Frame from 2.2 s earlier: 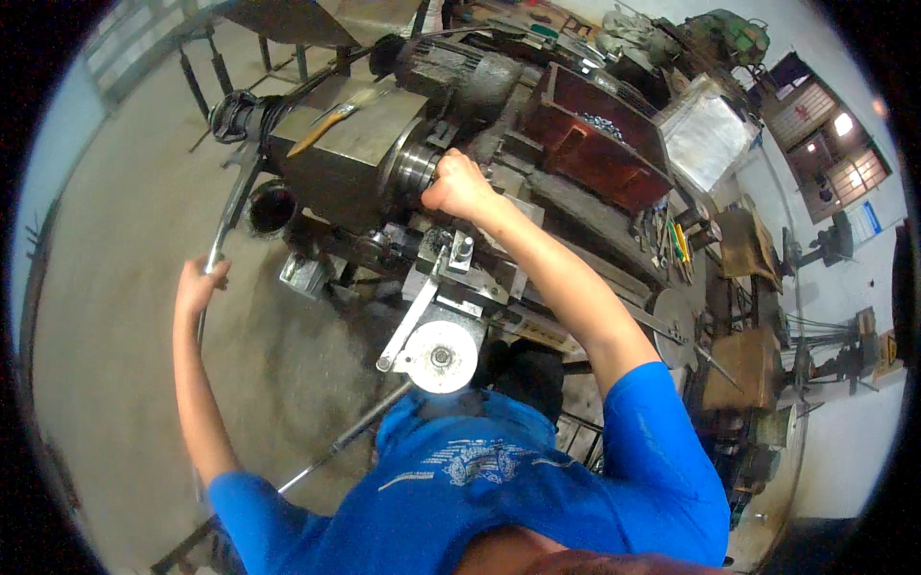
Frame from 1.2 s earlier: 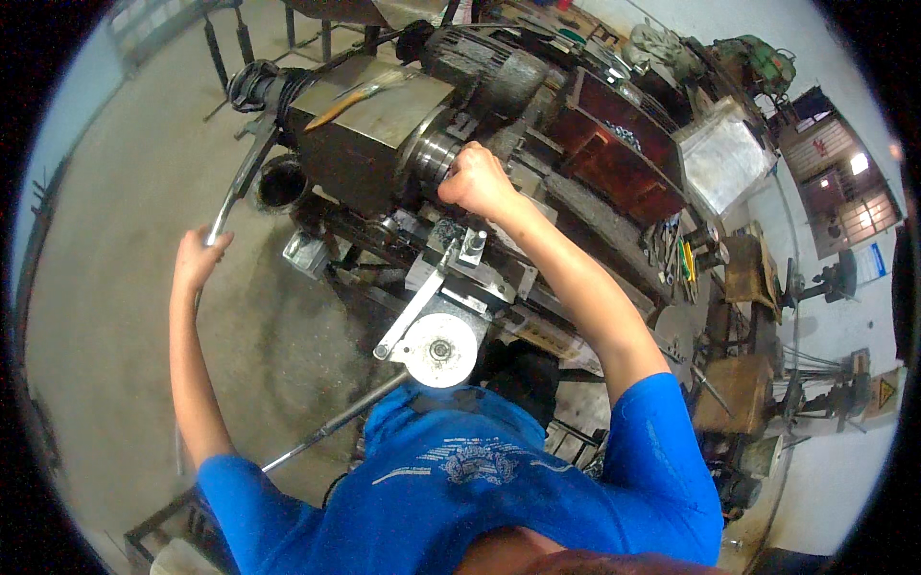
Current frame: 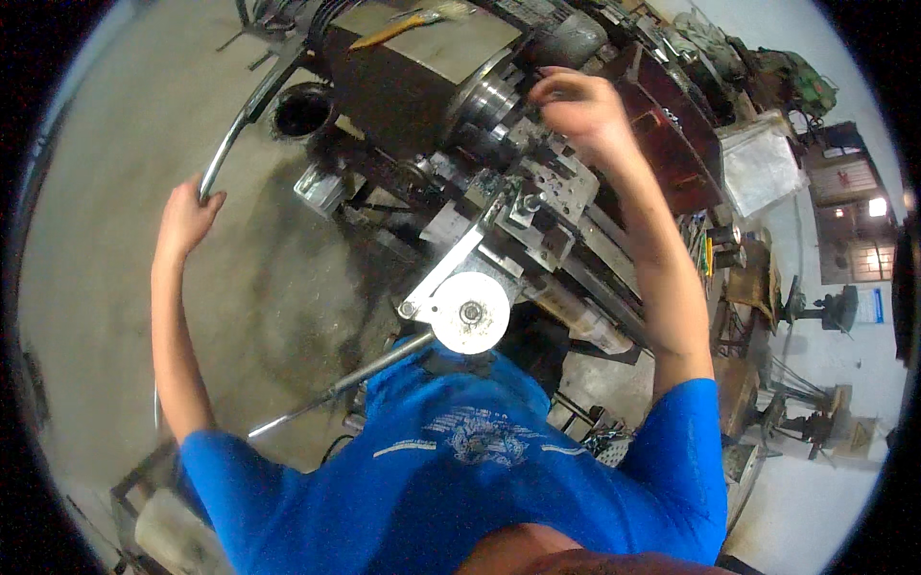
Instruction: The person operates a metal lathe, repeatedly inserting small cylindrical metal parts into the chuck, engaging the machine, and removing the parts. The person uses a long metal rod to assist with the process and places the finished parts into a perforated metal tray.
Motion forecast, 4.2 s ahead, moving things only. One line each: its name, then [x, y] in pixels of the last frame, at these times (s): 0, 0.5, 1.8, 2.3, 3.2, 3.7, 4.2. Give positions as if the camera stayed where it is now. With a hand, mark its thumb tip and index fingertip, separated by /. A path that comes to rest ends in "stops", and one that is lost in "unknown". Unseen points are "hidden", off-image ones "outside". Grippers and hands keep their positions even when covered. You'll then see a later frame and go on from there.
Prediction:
long steel lever rod: [203, 194] [206, 193] [256, 90] [233, 93] [223, 174] stops
small cylindrical metal part: hidden hidden hidden hidden [588, 251] [580, 288] [593, 274]
left hand: [219, 193]/[202, 193] [234, 187]/[232, 182] [245, 178]/[241, 183] [222, 184]/[222, 187] [588, 251]/[594, 228] [572, 288]/[593, 252] [479, 194]/[479, 182]
right hand: [549, 113]/[546, 96] [729, 264]/[724, 258] [657, 466]/[659, 466] [603, 481]/[604, 484] [584, 306]/[587, 263] [589, 351]/[578, 303] [602, 329]/[592, 289]

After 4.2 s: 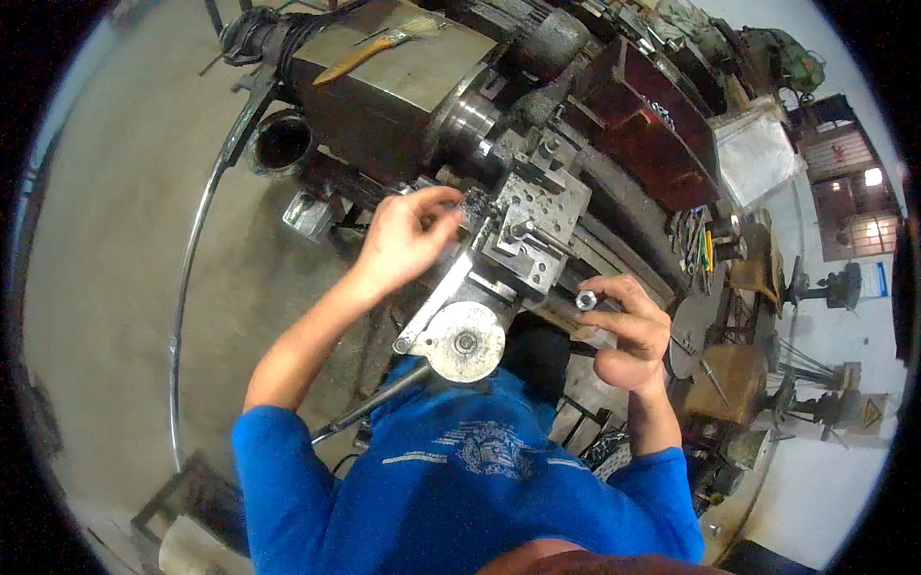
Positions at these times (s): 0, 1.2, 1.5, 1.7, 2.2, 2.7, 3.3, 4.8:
long steel lever rod: [196, 237] [196, 237] [196, 237] [196, 237] [196, 237] [196, 237] [197, 229] [149, 224]
small cylindrical metal part: hidden hidden hidden hidden [571, 324] [544, 223] [492, 141] [491, 143]
left hand: [464, 223]/[464, 208] [402, 177]/[398, 146] [540, 284]/[558, 263] [578, 314]/[599, 299] [550, 333]/[565, 312] [451, 265]/[474, 191] [203, 284]/[182, 261] [135, 254]/[133, 251]
right hand: [597, 355]/[585, 316] [612, 486]/[612, 492] [635, 455]/[640, 450] [632, 401]/[631, 357] [606, 355]/[570, 327] [570, 263]/[545, 224] [514, 165]/[494, 145] [503, 162]/[500, 146]

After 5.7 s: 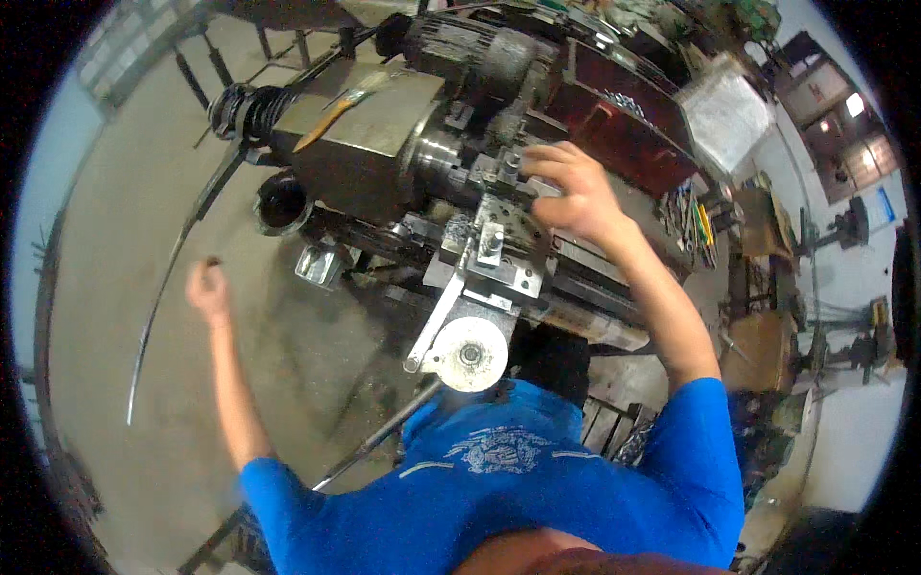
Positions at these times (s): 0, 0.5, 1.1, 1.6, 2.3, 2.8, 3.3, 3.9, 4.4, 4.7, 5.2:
long steel lever rod: [171, 262] [171, 262] [171, 262] [171, 262] [171, 262] [171, 262] [171, 262] [194, 267] [215, 282] [209, 235] [207, 221]
lathe carriage with tool posts: [511, 233] [511, 233] [487, 222] [502, 222] [543, 224] [517, 221] stops
small cylindrical metal part: [466, 174] [466, 174] [466, 174] [466, 174] [466, 174] [466, 174] [466, 174] [456, 162] [615, 98] hidden hidden
left hand: [224, 259]/[221, 257] [295, 268]/[289, 261] [359, 384]/[355, 369] [393, 418]/[396, 410] [391, 427]/[396, 418] [305, 264]/[288, 259] [311, 265]/[297, 259] [187, 299]/[177, 315] [227, 311]/[213, 317] [216, 277]/[212, 273] [238, 264]/[227, 256]
right hand: [549, 202]/[534, 171] [713, 327]/[715, 312] [721, 364]/[725, 355] [687, 399]/[702, 390] [718, 361]/[728, 347] [688, 390]/[703, 380] [710, 320]/[717, 302] [464, 183]/[463, 168] [612, 128]/[609, 106] [713, 230]/[717, 203] [649, 480]/[654, 479]

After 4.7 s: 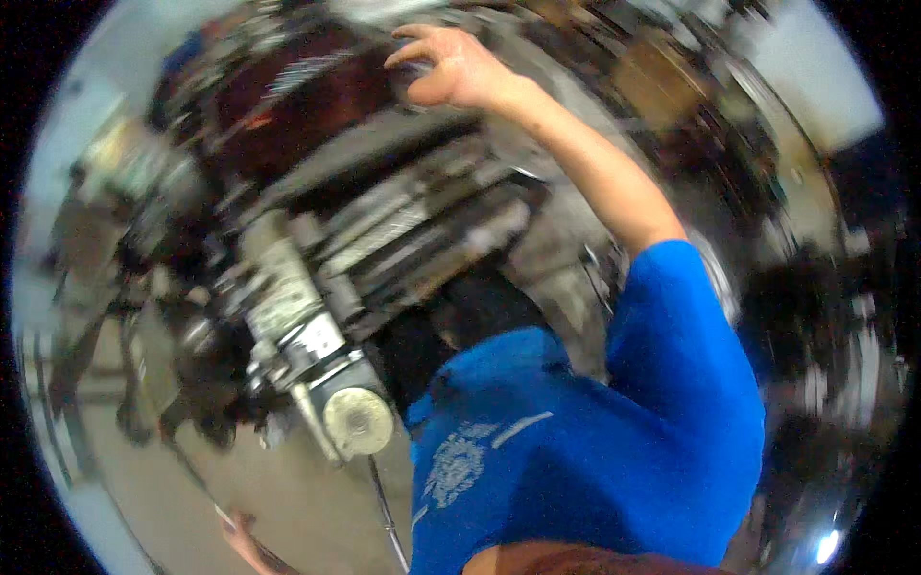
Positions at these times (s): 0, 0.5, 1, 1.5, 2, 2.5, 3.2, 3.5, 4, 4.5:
long steel lever rod: [206, 493] [198, 486] [191, 480] [207, 493] [227, 525] [227, 525] [227, 525] [227, 525] [227, 525] [236, 520]
small cylindrical metal part: hidden hidden hidden hidden [394, 283] [307, 323] [298, 329] [281, 340] [227, 313] [227, 315]
left hand: [235, 509]/[234, 507] [240, 482]/[232, 484] [237, 494]/[226, 495] [235, 506]/[222, 506] [326, 346]/[333, 331] [309, 326]/[322, 311] [301, 321]/[307, 311] [284, 328]/[291, 321] [205, 495]/[204, 489] [260, 531]/[260, 536]
right hand: [424, 86]/[400, 60] [666, 299]/[670, 293] [667, 304]/[666, 292] [664, 288]/[667, 283] [462, 313]/[417, 278] [373, 355]/[327, 326] [361, 349]/[316, 332] [341, 347]/[297, 337] [252, 307]/[239, 305] [251, 306]/[237, 307]

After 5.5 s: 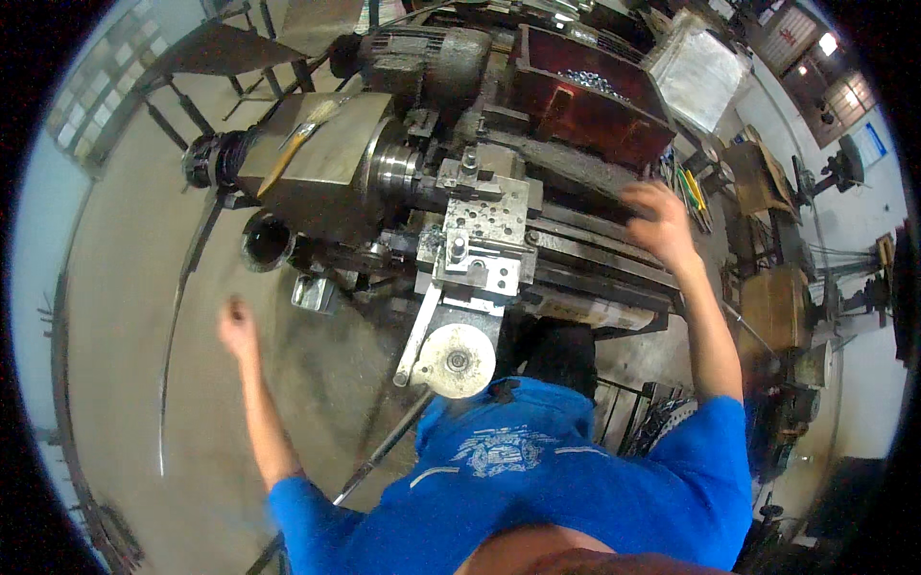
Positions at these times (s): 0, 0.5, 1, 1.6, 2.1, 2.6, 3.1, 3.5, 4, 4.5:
long steel lever rod: [176, 302] [176, 302] [176, 302] [176, 302] [176, 302] [176, 302] [176, 302] [176, 302] [202, 319] [219, 333]
lathe carriage with tool posts: [488, 224] [488, 224] [461, 225] [488, 220] [506, 224] [486, 224] stops
small cylindrical metal part: [426, 181] [426, 181] [426, 181] [426, 181] [426, 181] [426, 181] [426, 181] [426, 181] [409, 176] [600, 62]
left hand: [249, 302]/[238, 299] [282, 303]/[274, 295] [339, 388]/[333, 370] [413, 421]/[408, 414] [400, 426]/[399, 420] [293, 307]/[278, 300] [311, 288]/[297, 291] [259, 282]/[247, 269] [218, 370]/[205, 385] [230, 369]/[210, 365]
right hand: [633, 224]/[627, 198] [719, 301]/[720, 288] [728, 327]/[733, 316] [701, 370]/[709, 365] [725, 334]/[736, 322] [702, 353]/[719, 334] [700, 361]/[702, 351] [596, 203]/[582, 169] [420, 196]/[417, 180] [597, 110]/[588, 87]

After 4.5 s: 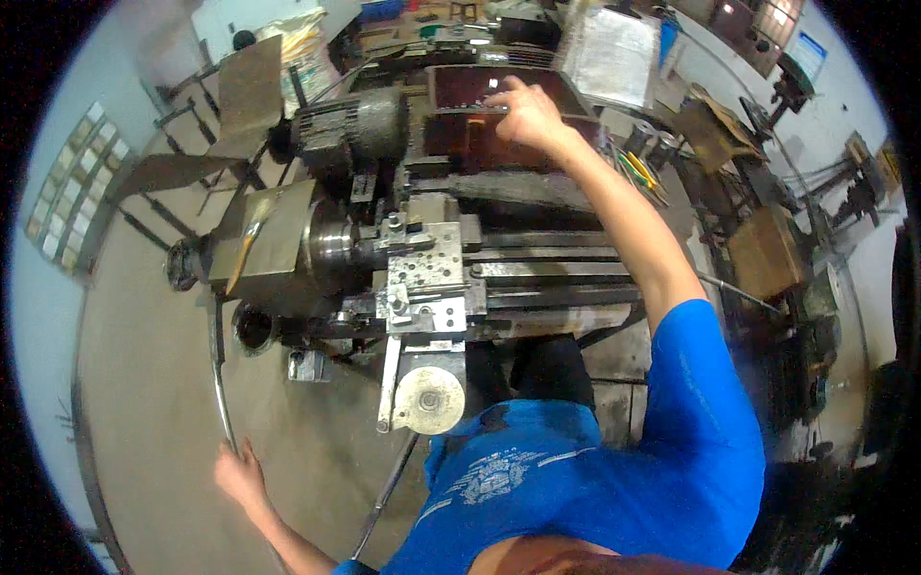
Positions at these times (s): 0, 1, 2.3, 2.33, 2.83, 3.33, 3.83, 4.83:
long steel lever rod: [224, 410] hidden [215, 412] [215, 412] [215, 412] [219, 410] [222, 417] [183, 391]
small cylindrical metal part: hidden hidden [442, 319] [436, 317] [365, 240] stops
left hand: [240, 439]/[223, 439] [382, 311]/[393, 285] [442, 317]/[439, 327] [436, 315]/[433, 325] [198, 411]/[193, 403] [216, 443]/[225, 445] [218, 443]/[221, 444] [304, 366]/[285, 359]
right hand: [503, 132]/[491, 111] [691, 447]/[697, 441] [478, 357]/[451, 332] [474, 353]/[447, 330] [394, 250]/[374, 243] [389, 249]/[371, 245] [387, 250]/[374, 242] [535, 229]/[513, 205]

